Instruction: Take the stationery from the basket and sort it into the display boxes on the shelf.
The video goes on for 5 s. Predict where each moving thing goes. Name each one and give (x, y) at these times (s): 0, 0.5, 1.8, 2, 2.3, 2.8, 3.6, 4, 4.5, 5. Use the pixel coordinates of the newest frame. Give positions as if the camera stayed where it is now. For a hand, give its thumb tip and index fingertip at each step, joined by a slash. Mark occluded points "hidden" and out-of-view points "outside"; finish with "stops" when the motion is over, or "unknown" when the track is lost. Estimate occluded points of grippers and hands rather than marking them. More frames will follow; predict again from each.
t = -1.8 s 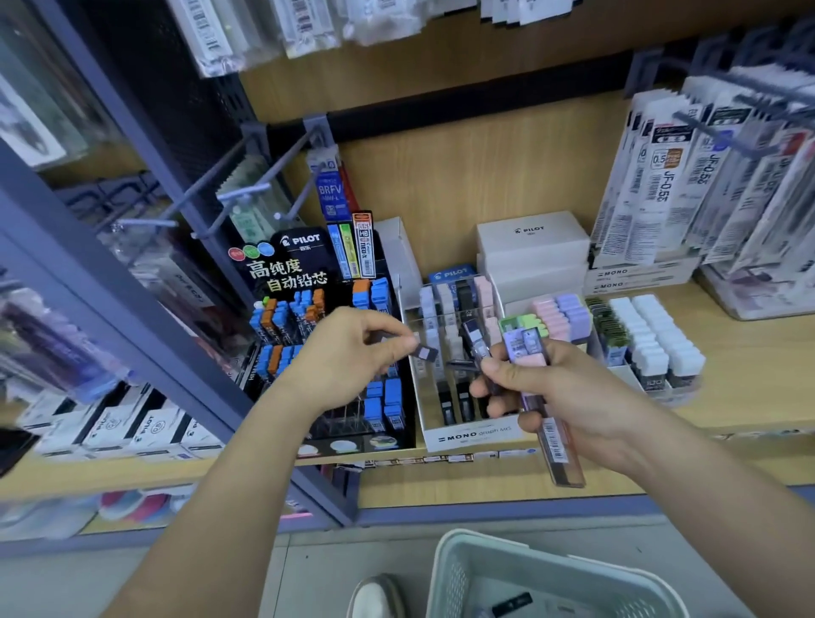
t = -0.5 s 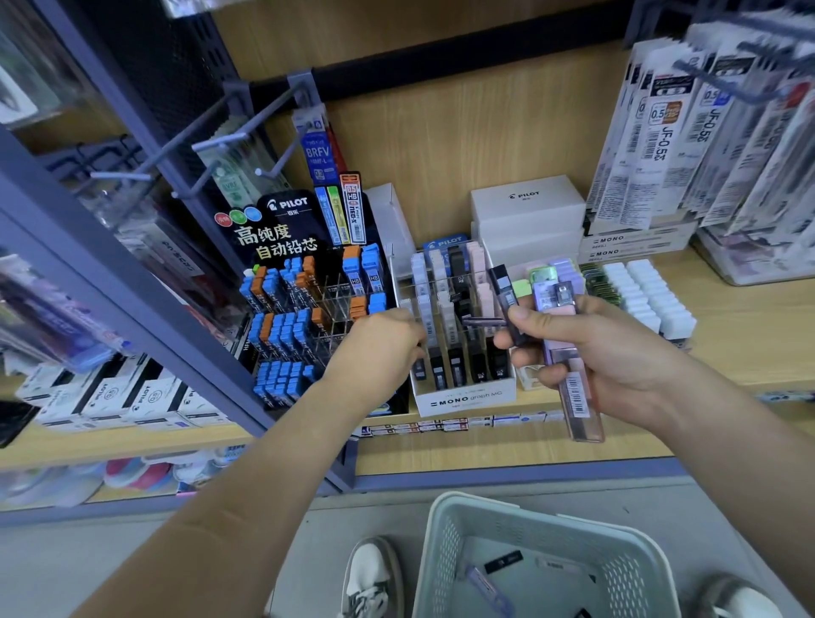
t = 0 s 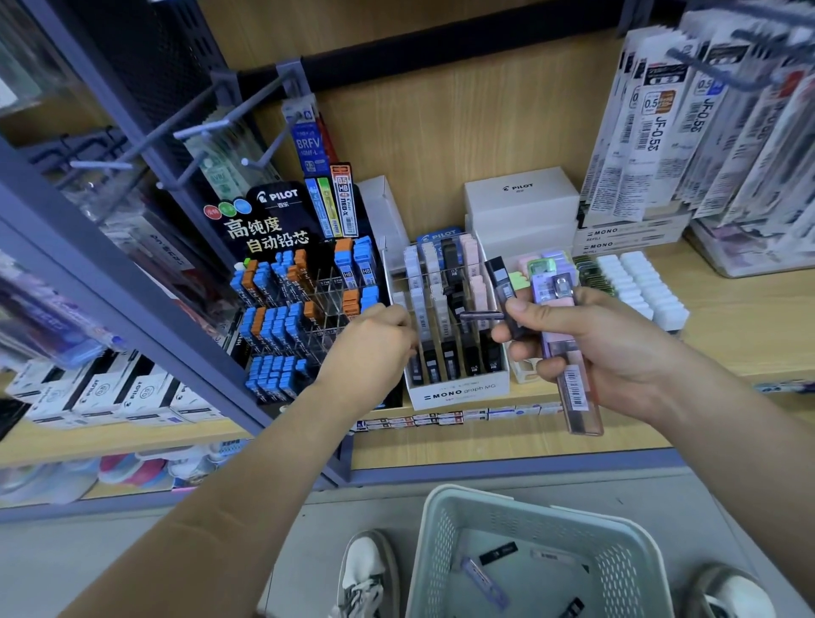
black lead refill case: (481, 315) (444, 325) (395, 326) (407, 360) (410, 369) (412, 368) hidden hidden hidden hidden
black lead refill case: (503, 292) (471, 317) (472, 320) (472, 324) (471, 324) (454, 335) (411, 363) stops
black lead refill case: (562, 291) (527, 310) (521, 323) (520, 327) (520, 327) (519, 330) (526, 331) (513, 328) (488, 316) (460, 302)
purple lead refill case: (544, 287) (506, 311) (503, 318) (503, 322) (504, 321) (501, 327) (493, 318) (484, 314) (448, 335) (515, 291)
pink-capped translucent lead case: (573, 375) (541, 391) (524, 396) (524, 400) (524, 402) (526, 406) (515, 382) (512, 376) (520, 415) (539, 361)
left hand: (402, 349)/(407, 348) (431, 314)/(448, 315) (402, 317)/(404, 303) (409, 335)/(415, 321) (419, 347)/(420, 337) (413, 303)/(424, 302) (413, 339)/(416, 331) (413, 353)/(415, 339) (489, 334)/(491, 319) (434, 291)/(431, 294)
right hand: (507, 310)/(503, 308) (473, 337)/(466, 328) (466, 332)/(478, 329) (466, 337)/(476, 334) (465, 339)/(475, 336) (459, 360)/(465, 350) (482, 335)/(465, 328) (474, 317)/(455, 323) (445, 367)/(454, 374) (480, 320)/(493, 320)

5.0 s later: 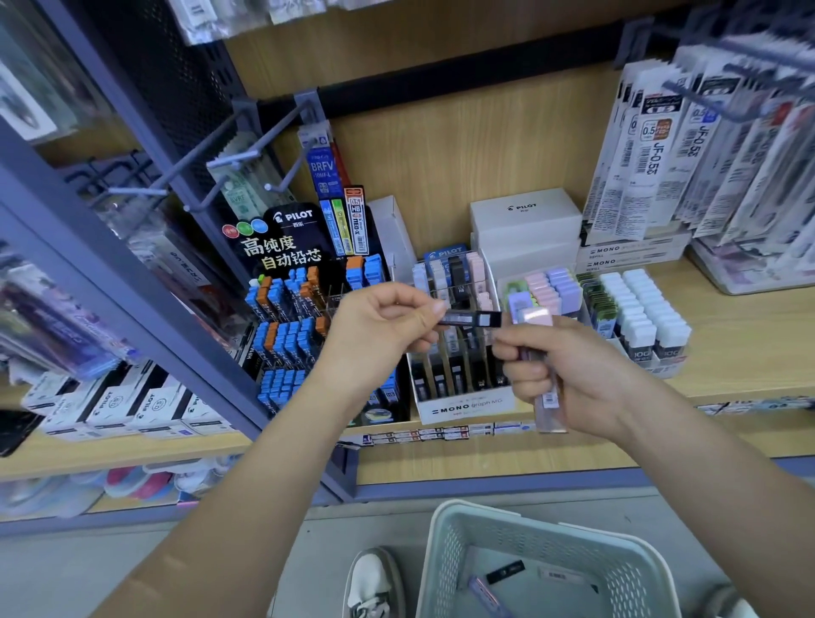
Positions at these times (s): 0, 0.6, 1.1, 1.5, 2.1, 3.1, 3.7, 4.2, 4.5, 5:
black lead refill case: (469, 319) (427, 311) (449, 353) (458, 369) (464, 375) (464, 381) hidden hidden hidden hidden
purple lead refill case: (521, 308) (526, 333) (543, 320) (534, 326) (535, 332) (506, 362) (606, 306) (623, 320) (630, 327) (619, 340)
pink-capped translucent lead case: (545, 376) (542, 374) (559, 372) (556, 381) (560, 388) (566, 408) (800, 318) (778, 323) (773, 319) (722, 326)
left hand: (443, 308)/(440, 311) (435, 324)/(442, 294) (454, 342)/(460, 331) (462, 357)/(468, 344) (468, 365)/(470, 365) (482, 326)/(485, 319) (583, 276)/(591, 267) (615, 299)/(623, 294) (625, 296)/(630, 291) (608, 313)/(611, 308)
right hand: (488, 336)/(500, 336) (495, 324)/(482, 324) (517, 328)/(497, 327) (510, 339)/(488, 342) (517, 350)/(493, 346) (499, 354)/(490, 364) (780, 280)/(746, 264) (755, 291)/(729, 275) (741, 287)/(736, 282) (712, 310)/(695, 296)

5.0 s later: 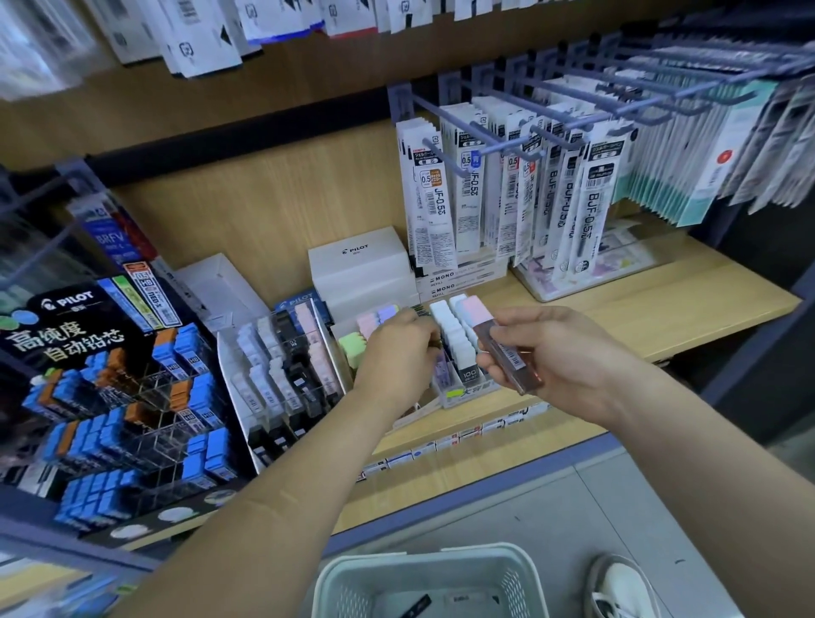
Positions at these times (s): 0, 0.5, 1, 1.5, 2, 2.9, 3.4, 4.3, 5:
pink-capped translucent lead case: (499, 347) (425, 313) (387, 374) (401, 378) (403, 364) (403, 364) (403, 364) (403, 364) hidden
black lead refill case: (415, 607) (415, 607) (415, 607) (415, 607) (415, 607) outside (385, 611) (456, 611) outside
black lead refill case: outside outside outside outside outside outside (454, 617) hidden (499, 572)
purple lead refill case: outside outside outside outside outside hidden hidden hidden (503, 617)
white lead refill case: (465, 598) (465, 598) (465, 598) (465, 598) (465, 598) hidden hidden hidden (514, 571)
left hand: (431, 343)/(434, 337) (385, 287)/(390, 279) (376, 347)/(372, 350) (389, 364)/(392, 335) (370, 557)/(383, 556) outside outside/(374, 614) outside/(451, 583) outside
right hand: (488, 334)/(479, 322) (448, 311)/(436, 326) (448, 359)/(434, 364) (452, 383)/(436, 386) (471, 564)/(463, 575) outside/(461, 614) outside (444, 571)/(420, 597) (479, 580)/(473, 590)

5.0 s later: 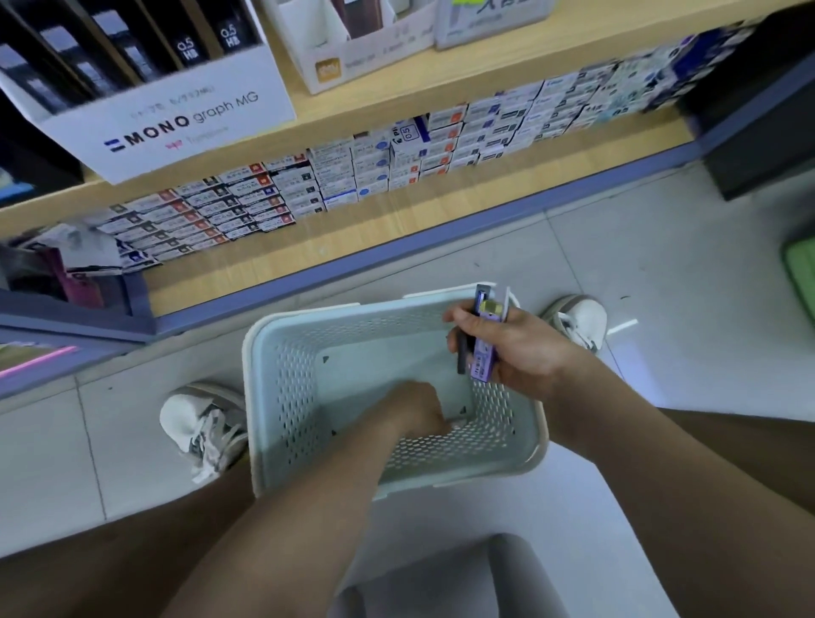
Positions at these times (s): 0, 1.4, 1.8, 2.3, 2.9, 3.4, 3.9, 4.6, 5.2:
black lead refill case: (462, 349) hidden hidden outside hidden hidden hidden hidden outside
black lead refill case: (481, 303) hidden hidden hidden hidden hidden hidden hidden outside

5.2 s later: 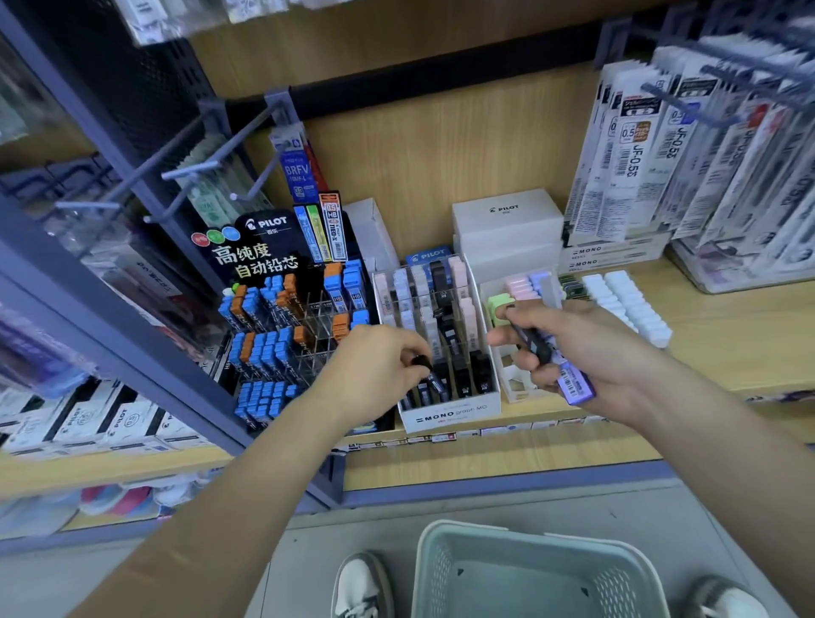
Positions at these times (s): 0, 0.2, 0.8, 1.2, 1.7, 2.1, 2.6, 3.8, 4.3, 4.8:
black lead refill case: (532, 340) (528, 343) (512, 353) (504, 398) (535, 333) (513, 334) (514, 332) (474, 333) (475, 346) (419, 357)
black lead refill case: (429, 377) (437, 379) (448, 378) stops
purple lead refill case: (565, 370) (560, 372) (551, 385) (549, 414) (561, 372) (543, 378) (546, 378) (549, 390) (560, 372) (557, 358)
white lead refill case: hidden hidden (534, 311) (504, 343) (476, 317) (468, 341) (381, 315) hidden hidden hidden
pale pink lead refill case: hidden hidden hidden hidden hidden hidden hidden (512, 355) (538, 329) (538, 341)
left hand: (428, 364)/(434, 356) (439, 370)/(445, 352) (449, 388)/(454, 364) (505, 326)/(510, 322) (467, 329)/(473, 315) (467, 362)/(478, 301) (373, 310)/(379, 293) (450, 295)/(461, 296) (481, 352)/(477, 325) (425, 347)/(426, 338)
right hand: (503, 316)/(495, 317) (495, 317)/(487, 318) (483, 335)/(478, 335) (461, 387)/(470, 388) (499, 297)/(496, 310) (477, 321)/(479, 332) (488, 314)/(471, 314) (474, 347)/(462, 326) (483, 322)/(493, 308) (523, 332)/(508, 298)

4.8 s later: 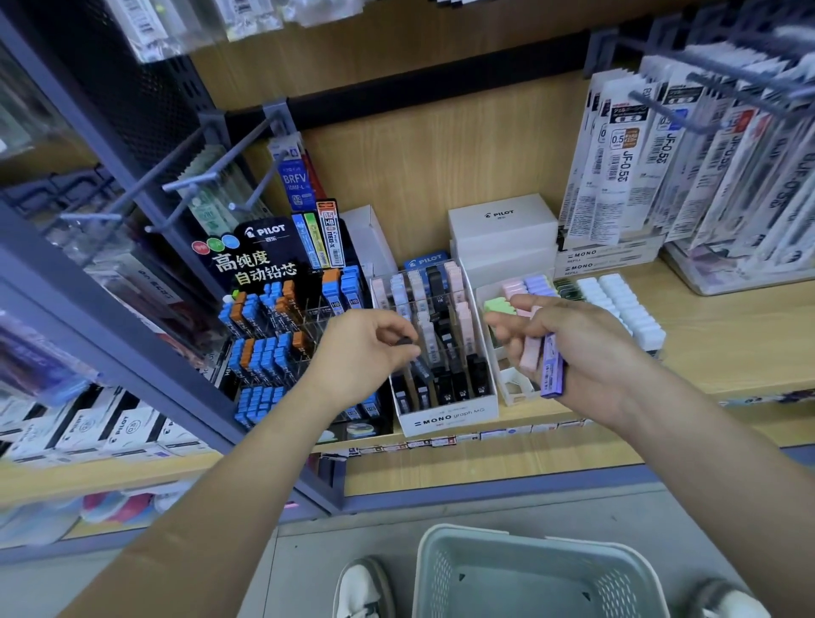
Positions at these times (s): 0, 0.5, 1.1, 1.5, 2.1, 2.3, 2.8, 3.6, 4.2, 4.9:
black lead refill case: (415, 361) (415, 364) (425, 386) (436, 385) hidden hidden hidden hidden hidden hidden
purple lead refill case: (551, 361) (551, 368) (555, 381) (561, 382) (546, 373) (549, 376) (524, 359) (527, 363) (531, 375) (558, 310)
pale pink lead refill case: (532, 344) (515, 333) (502, 342) (475, 344) (468, 333) (460, 329) (379, 281) (381, 301) stops
left hand: (421, 351)/(422, 342) (414, 349)/(417, 339) (435, 386)/(433, 378) (444, 374)/(436, 363) (459, 345)/(477, 313) (460, 339)/(475, 300) (386, 266)/(370, 255) (377, 285)/(372, 288) (514, 321)/(513, 323) (539, 288)/(552, 275)
right hand: (517, 335)/(503, 302) (500, 327)/(484, 313) (486, 323)/(487, 325) (482, 353)/(482, 329) (500, 302)/(483, 312) (480, 310)/(476, 319) (484, 310)/(481, 306) (503, 335)/(464, 315) (506, 250)/(457, 288) (672, 295)/(660, 305)

